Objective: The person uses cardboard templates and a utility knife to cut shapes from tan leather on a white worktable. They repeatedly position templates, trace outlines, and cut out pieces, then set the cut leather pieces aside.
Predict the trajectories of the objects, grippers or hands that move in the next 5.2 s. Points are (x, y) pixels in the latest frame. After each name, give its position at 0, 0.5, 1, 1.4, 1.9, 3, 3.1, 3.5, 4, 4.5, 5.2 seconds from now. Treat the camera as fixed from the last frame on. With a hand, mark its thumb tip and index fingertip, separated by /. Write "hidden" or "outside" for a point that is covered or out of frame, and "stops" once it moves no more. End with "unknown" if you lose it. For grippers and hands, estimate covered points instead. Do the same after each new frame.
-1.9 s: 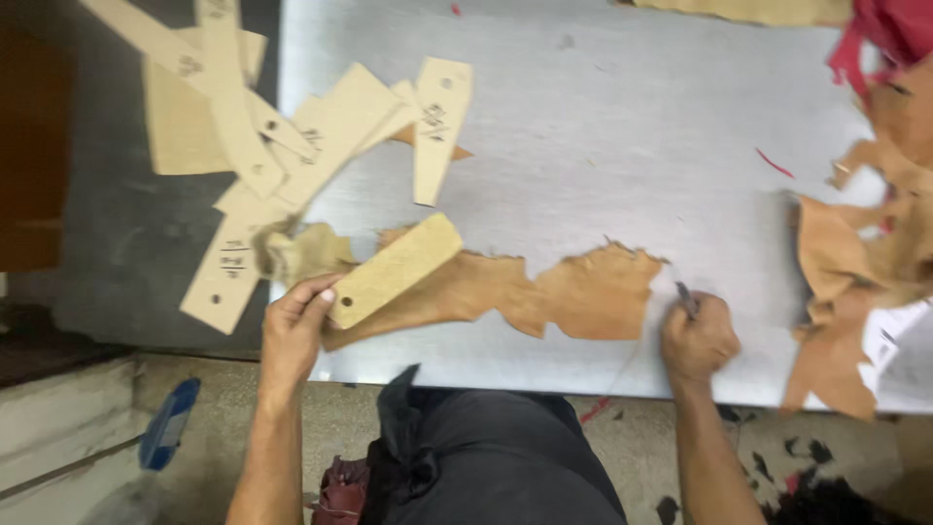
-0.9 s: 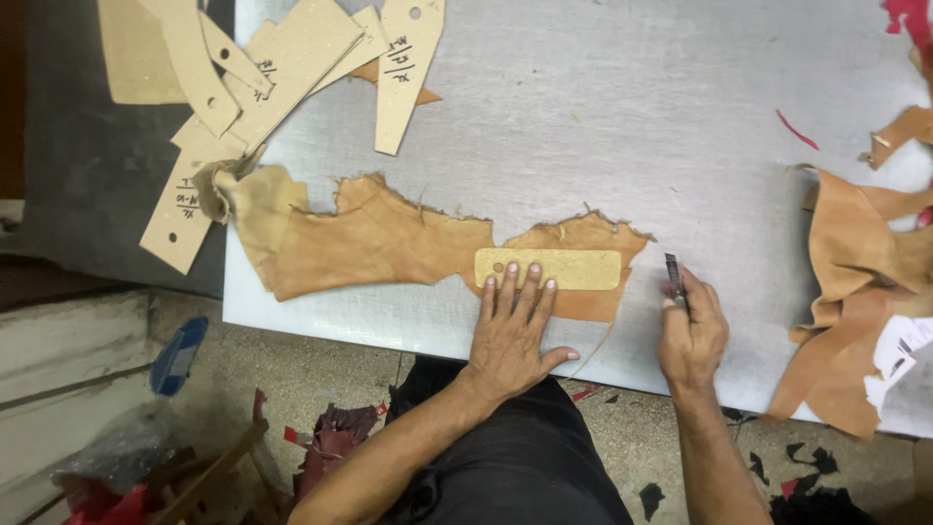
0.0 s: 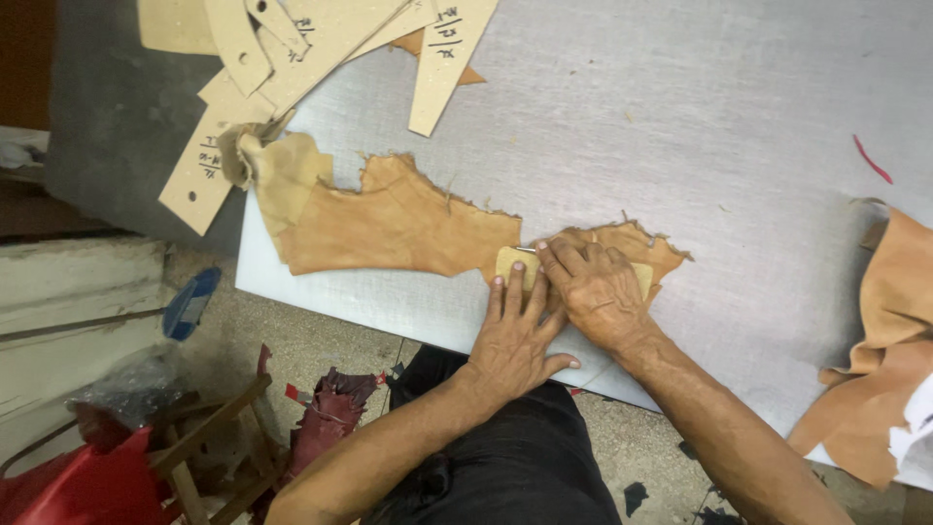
utility knife: (534, 251) (656, 307) (636, 382) (507, 302) (498, 348) (622, 318) (624, 318) (594, 309) (515, 304) (658, 325) (751, 207)
yellow rounded template: (573, 274) (569, 277) (574, 278) (592, 280) (600, 283) (573, 283) (573, 283) (581, 283) (584, 282) (579, 263) (487, 133)
narrow tan leather strip: hidden hidden hidden hidden hidden hidden hidden hidden hidden (585, 289) (656, 179)
left hand: (579, 365)/(566, 293) (600, 333)/(629, 272) (581, 303)/(622, 277) (587, 275)/(584, 275) (596, 281)/(595, 274) (495, 292)/(503, 267) (496, 291)/(503, 267) (519, 279)/(542, 275) (533, 283)/(588, 275) (512, 270)/(551, 243) (606, 167)/(612, 163)
right hand: (576, 278)/(558, 247) (653, 331)/(665, 305) (630, 409)/(643, 380) (498, 314)/(509, 289) (501, 361)/(508, 331) (627, 315)/(633, 297) (626, 314)/(633, 296) (614, 334)/(603, 304) (551, 321)/(529, 294) (683, 345)/(676, 328) (719, 181)/(743, 173)

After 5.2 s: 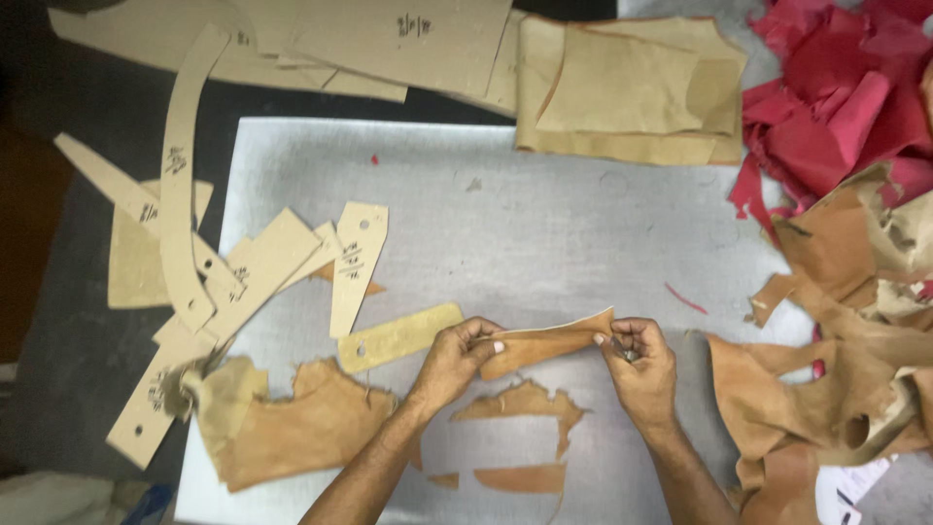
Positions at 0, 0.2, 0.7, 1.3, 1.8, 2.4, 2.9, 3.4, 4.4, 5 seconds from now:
utility knife: (628, 351) (673, 207) (703, 200) (553, 409) outside (411, 470) (683, 497) (610, 486) (686, 429) (648, 386)
large irregular tan leather piece: (299, 430) (299, 430) (299, 430) (299, 430) (299, 430) (268, 492) (487, 406) (474, 402) (530, 397) (482, 429)
narrow tan leather strip: (547, 344) (586, 208) (607, 98) stops
thin ragged leather offcut: (525, 403) (525, 403) (525, 403) (510, 406) outside hidden hidden hidden hidden hidden
left hand: (505, 342)/(511, 337) (531, 198)/(532, 187) (512, 167)/(515, 146) (466, 487)/(467, 473) (327, 506)/(322, 500) (237, 503)/(221, 491) (467, 346)/(476, 312) (264, 371)/(236, 367) (238, 450)/(221, 445) (251, 477)/(236, 472)
right hand: (599, 334)/(613, 326) (645, 213)/(659, 204) (668, 204)/(676, 192) (567, 417)/(572, 402) outside (404, 475)/(413, 468) (645, 482)/(653, 472) (603, 490)/(629, 482) (674, 445)/(705, 430) (637, 404)/(662, 399)

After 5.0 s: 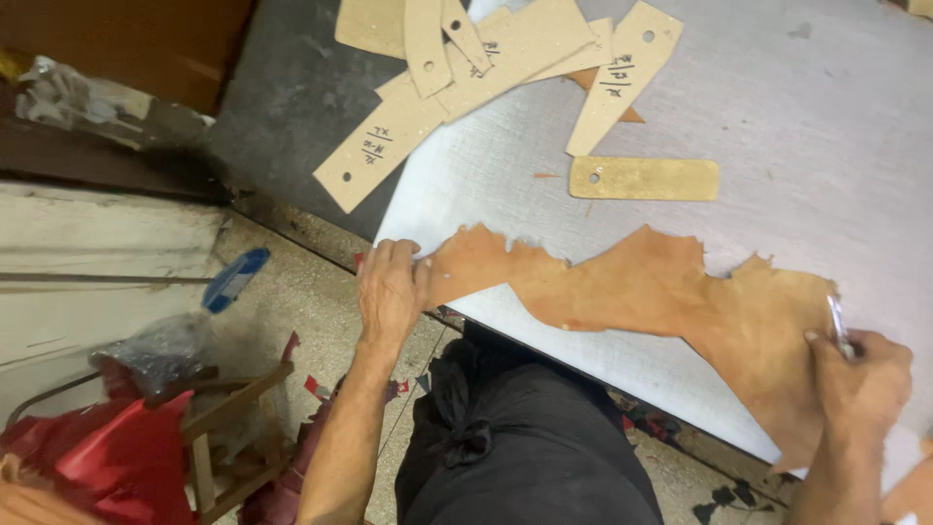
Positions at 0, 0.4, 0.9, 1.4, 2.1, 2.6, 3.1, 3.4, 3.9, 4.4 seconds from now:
utility knife: (840, 327) (872, 346) (822, 340) (834, 376) (917, 369) stops
rectangular cardboard template: (373, 150) (373, 150) (373, 150) (373, 150) (373, 150) (373, 150) (373, 150) (373, 150) (493, 242) (623, 274)
large irregular tan leather piece: (692, 299) (708, 305) (682, 287) (694, 306) (710, 298) (708, 289) (693, 275) (677, 276) (697, 297) (698, 319)
left hand: (433, 262)/(421, 252) (536, 259)/(521, 255) (556, 270)/(553, 245) (698, 353)/(703, 277) (578, 352)/(582, 289) (585, 363)/(623, 308) (601, 364)/(641, 310) (471, 208)/(470, 169) (460, 297)/(451, 237) (622, 342)/(622, 286)
right hand: (812, 339)/(843, 345) (841, 348)/(868, 353) (795, 347)/(810, 349) (813, 382)/(832, 386) (583, 247)/(583, 232) (582, 247)/(591, 235) (579, 227)/(588, 214) (670, 284)/(677, 275) (732, 402)/(739, 392) (813, 358)/(839, 364)

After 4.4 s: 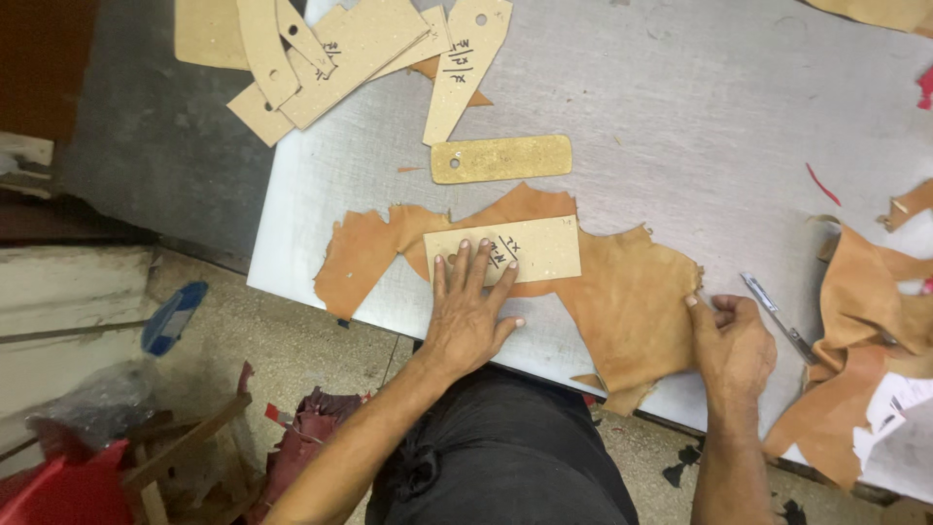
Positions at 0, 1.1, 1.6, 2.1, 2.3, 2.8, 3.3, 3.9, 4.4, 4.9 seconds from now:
utility knife: (777, 316) (777, 316) (777, 316) (777, 316) (777, 316) (777, 316) (777, 316) (777, 316) (763, 299) (526, 225)
rectangular cardboard template: (503, 254) (510, 256) (509, 254) (510, 255) (522, 252) (520, 251) (515, 255) stops
large irregular tan leather piece: (598, 286) (614, 283) (600, 297) (591, 294) (617, 298) stops
left hand: (516, 320)/(508, 266) (441, 291)/(438, 265) (476, 306)/(470, 272) (529, 330)/(502, 263) (528, 329)/(504, 269) (530, 326)/(507, 263) (516, 320)/(500, 264) (434, 287)/(438, 269) (439, 307)/(441, 287) (545, 327)/(516, 264)
right hand: (697, 306)/(723, 308) (578, 285)/(577, 274) (595, 233)/(600, 220) (564, 210)/(570, 198) (471, 228)/(459, 209) (455, 211)/(453, 203) (588, 282)/(585, 269) (579, 285)/(577, 275) (769, 320)/(778, 307) (564, 239)/(551, 220)

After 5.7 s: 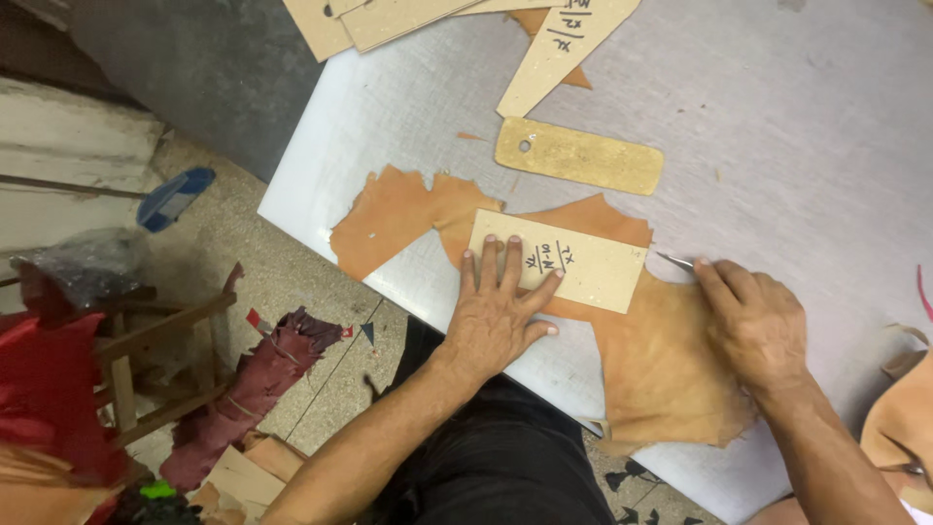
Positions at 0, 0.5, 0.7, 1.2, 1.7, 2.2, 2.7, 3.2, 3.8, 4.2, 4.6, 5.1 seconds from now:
utility knife: (679, 262) (649, 270) (632, 319) (507, 309) (478, 272) (496, 288) (627, 319) (638, 303) (783, 223) (901, 189) (908, 197) (917, 208)
rectangular cardboard template: (557, 261) (554, 259) (554, 261) (570, 266) (589, 269) (588, 270) (566, 265) (570, 120) (525, 86) stops
wide tan leather rectangle: hidden hidden hidden hidden hidden hidden hidden (551, 254) (666, 203) (763, 129) stops
small triangular leather scrap: hidden hidden hidden hidden hidden hidden hidden hidden (648, 209) (648, 209) (603, 232) (318, 283)
left hand: (557, 332)/(558, 271) (553, 282)/(615, 247) (559, 285)/(616, 250) (570, 251)/(562, 245) (585, 257)/(581, 250) (540, 257)/(598, 255) (497, 246)/(572, 250) (486, 160)/(514, 139) (594, 187)/(594, 179) (615, 124)/(613, 111) (550, 253)/(536, 253) (318, 282)/(320, 273)
right hand: (701, 301)/(680, 252) (643, 292)/(655, 268) (623, 342)/(635, 319) (511, 328)/(526, 303) (477, 293)/(483, 274) (521, 321)/(505, 288) (646, 349)/(630, 307) (641, 315)/(650, 294) (742, 211)/(773, 188) (867, 194)/(915, 171) (777, 265)/(794, 262) (505, 229)/(516, 208)

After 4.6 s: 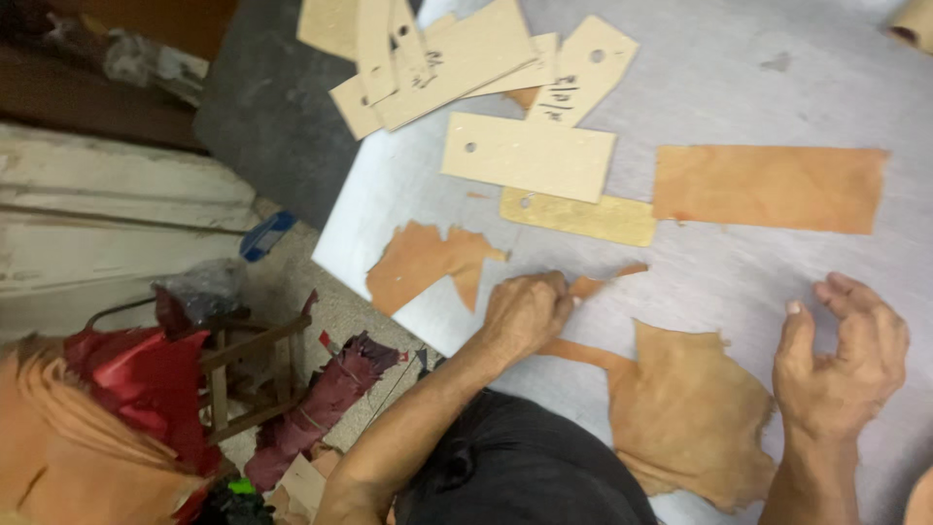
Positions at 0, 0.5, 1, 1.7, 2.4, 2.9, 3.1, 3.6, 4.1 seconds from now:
large irregular tan leather piece: (688, 416) (688, 416) (688, 416) (701, 423) (720, 475) (569, 299) (577, 294) (607, 344) (613, 344)
jagged pointed leather offcut: (427, 262) (421, 264) (508, 270) (368, 139) (342, 114) stops
small triangular leather scrap: (598, 283) (358, 319) (302, 171) hidden hidden hidden hidden hidden hidden
left hand: (563, 297)/(551, 297) (365, 315)/(367, 308) (342, 194)/(338, 173) (349, 136)/(343, 131) (631, 407)/(610, 391) (470, 276)/(465, 272) (493, 292)/(491, 286) (578, 350)/(585, 293) (617, 369)/(620, 298)
right hand: (798, 318)/(813, 316) (519, 275)/(531, 256) (607, 291)/(628, 292) (684, 485)/(704, 489) outside (683, 333)/(708, 316) (696, 361)/(723, 358) (697, 408)/(720, 407) (686, 302)/(698, 309)

